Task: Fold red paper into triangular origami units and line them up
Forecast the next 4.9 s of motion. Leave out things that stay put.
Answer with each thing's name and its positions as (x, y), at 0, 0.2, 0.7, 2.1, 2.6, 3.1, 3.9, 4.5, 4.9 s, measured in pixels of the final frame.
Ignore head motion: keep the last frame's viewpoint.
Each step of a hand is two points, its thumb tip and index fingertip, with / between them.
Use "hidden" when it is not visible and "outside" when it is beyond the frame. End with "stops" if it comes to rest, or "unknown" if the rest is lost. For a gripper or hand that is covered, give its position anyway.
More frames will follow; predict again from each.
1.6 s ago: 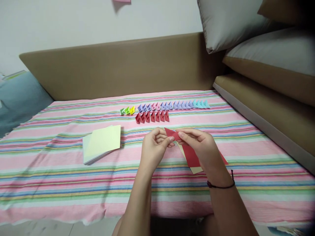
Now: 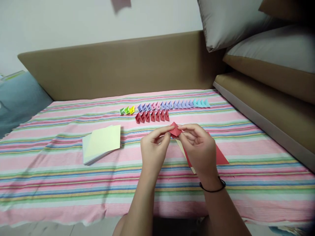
red folded origami paper: (175, 130) (175, 131) (175, 133) (174, 138) (176, 136) (175, 134) (177, 134) (176, 139) (176, 137)
left hand: (170, 133)/(175, 127) (173, 132)/(173, 128) (176, 133)/(171, 129) (173, 131)/(174, 133) (174, 130)/(174, 127) (169, 129)/(171, 128) (170, 141)/(174, 144) (170, 142)/(173, 147) (177, 144)/(175, 139)
right hand: (180, 134)/(179, 129) (181, 133)/(178, 131) (178, 134)/(180, 129) (175, 135)/(175, 132) (179, 133)/(180, 129) (182, 130)/(181, 126) (186, 138)/(183, 134) (186, 140)/(180, 144) (184, 140)/(185, 139)

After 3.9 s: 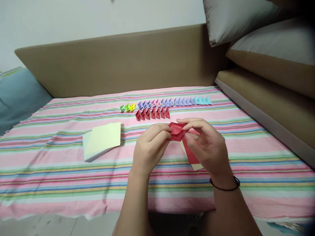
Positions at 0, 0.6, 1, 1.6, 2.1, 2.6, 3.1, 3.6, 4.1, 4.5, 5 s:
left hand: (170, 138)/(174, 141) (170, 139)/(173, 144) (177, 141)/(175, 136) (175, 139)/(169, 138) (175, 137)/(166, 137) (173, 129)/(165, 125) (178, 136)/(171, 129) (178, 130)/(170, 132) (179, 132)/(178, 130) (175, 129)/(175, 128) (166, 123)/(175, 128)
right hand: (187, 135)/(183, 131) (186, 137)/(181, 141) (184, 137)/(185, 137) (180, 141)/(185, 142) (178, 140)/(186, 137) (178, 133)/(183, 131) (178, 136)/(184, 128) (180, 129)/(185, 122) (179, 132)/(183, 135) (184, 126)/(181, 131) (188, 125)/(185, 131)

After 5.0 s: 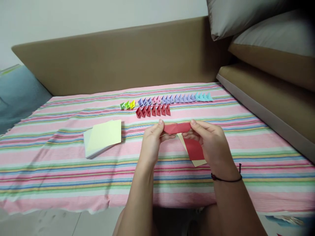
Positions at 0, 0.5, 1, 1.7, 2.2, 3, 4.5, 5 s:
red folded origami paper: (177, 128) (178, 130) (181, 128) (180, 132) (170, 133) (165, 133) (166, 129) (170, 133)
left hand: (167, 119)/(176, 124) (181, 133)/(176, 129) (181, 129)/(179, 127) (175, 125)/(176, 120) (172, 136)/(168, 127) (161, 134)/(163, 137) (160, 122)/(157, 119) (172, 131)/(170, 121)
right hand: (189, 121)/(186, 127) (179, 130)/(181, 130) (182, 127)/(184, 131) (182, 129)/(183, 131) (170, 133)/(171, 132) (162, 134)/(170, 144) (169, 129)/(165, 124) (172, 131)/(170, 125)

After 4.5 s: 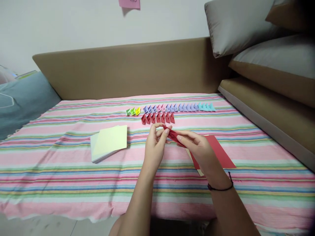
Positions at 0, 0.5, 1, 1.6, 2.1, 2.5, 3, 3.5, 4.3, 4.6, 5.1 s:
red folded origami paper: (174, 136) (178, 140) (178, 135) (180, 136) (182, 136) (183, 136) (186, 139) (186, 140) (184, 141) (183, 142) (179, 138)
left hand: (169, 129)/(166, 126) (180, 138)/(178, 128) (180, 137)/(178, 130) (178, 136)/(182, 130) (180, 136)/(183, 129) (179, 136)/(182, 130) (183, 139)/(187, 133) (183, 141)/(188, 135) (183, 142)/(188, 135) (182, 142)/(188, 136) (181, 138)/(179, 131)
right hand: (177, 136)/(173, 132) (180, 138)/(177, 133) (182, 136)/(180, 133) (184, 132)/(181, 129) (186, 133)/(183, 128) (183, 136)/(183, 129) (185, 134)/(184, 133) (185, 136)/(183, 133) (184, 137)/(183, 131) (183, 138)/(182, 131) (181, 137)/(177, 131)

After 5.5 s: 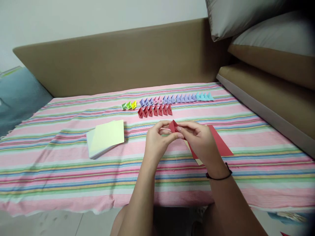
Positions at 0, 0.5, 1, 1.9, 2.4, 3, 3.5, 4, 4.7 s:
red folded origami paper: (173, 127) (169, 126) (172, 127) (167, 120) (169, 121) (176, 125) (174, 126) (169, 128) (168, 130)
left hand: (182, 134)/(175, 124) (174, 126)/(170, 127) (176, 129)/(172, 126) (168, 121)/(165, 112) (167, 122)/(167, 111) (171, 127)/(176, 117) (173, 133)/(175, 128) (170, 129)/(170, 124) (168, 131)/(169, 125)
right hand: (179, 127)/(175, 124) (175, 132)/(174, 120) (174, 131)/(175, 121) (174, 129)/(175, 122) (174, 131)/(174, 127) (183, 126)/(179, 128) (182, 128)/(176, 130) (177, 129)/(171, 131) (173, 131)/(171, 124)

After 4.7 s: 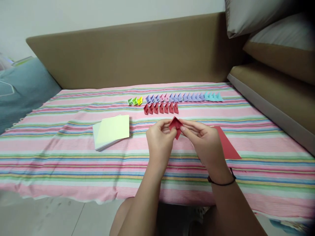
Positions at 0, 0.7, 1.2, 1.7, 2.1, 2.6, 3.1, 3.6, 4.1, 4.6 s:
red folded origami paper: (176, 127) (179, 131) (179, 132) (179, 131) (180, 129) (180, 130) (179, 132) (188, 125) (182, 127) (184, 124)
left hand: (175, 128)/(177, 122) (179, 134)/(184, 126) (180, 136)/(183, 128) (180, 134)/(182, 127) (179, 130)/(181, 127) (180, 130)/(182, 127) (180, 134)/(182, 129) (187, 126)/(187, 123) (188, 130)/(183, 124) (186, 126)/(180, 123)
right hand: (181, 128)/(179, 120) (185, 129)/(182, 124) (185, 130)/(181, 125) (186, 129)/(181, 125) (184, 129)/(180, 126) (185, 129)/(180, 126) (185, 130)/(180, 126) (190, 126)/(187, 124) (187, 127)/(184, 120) (189, 126)/(191, 115)

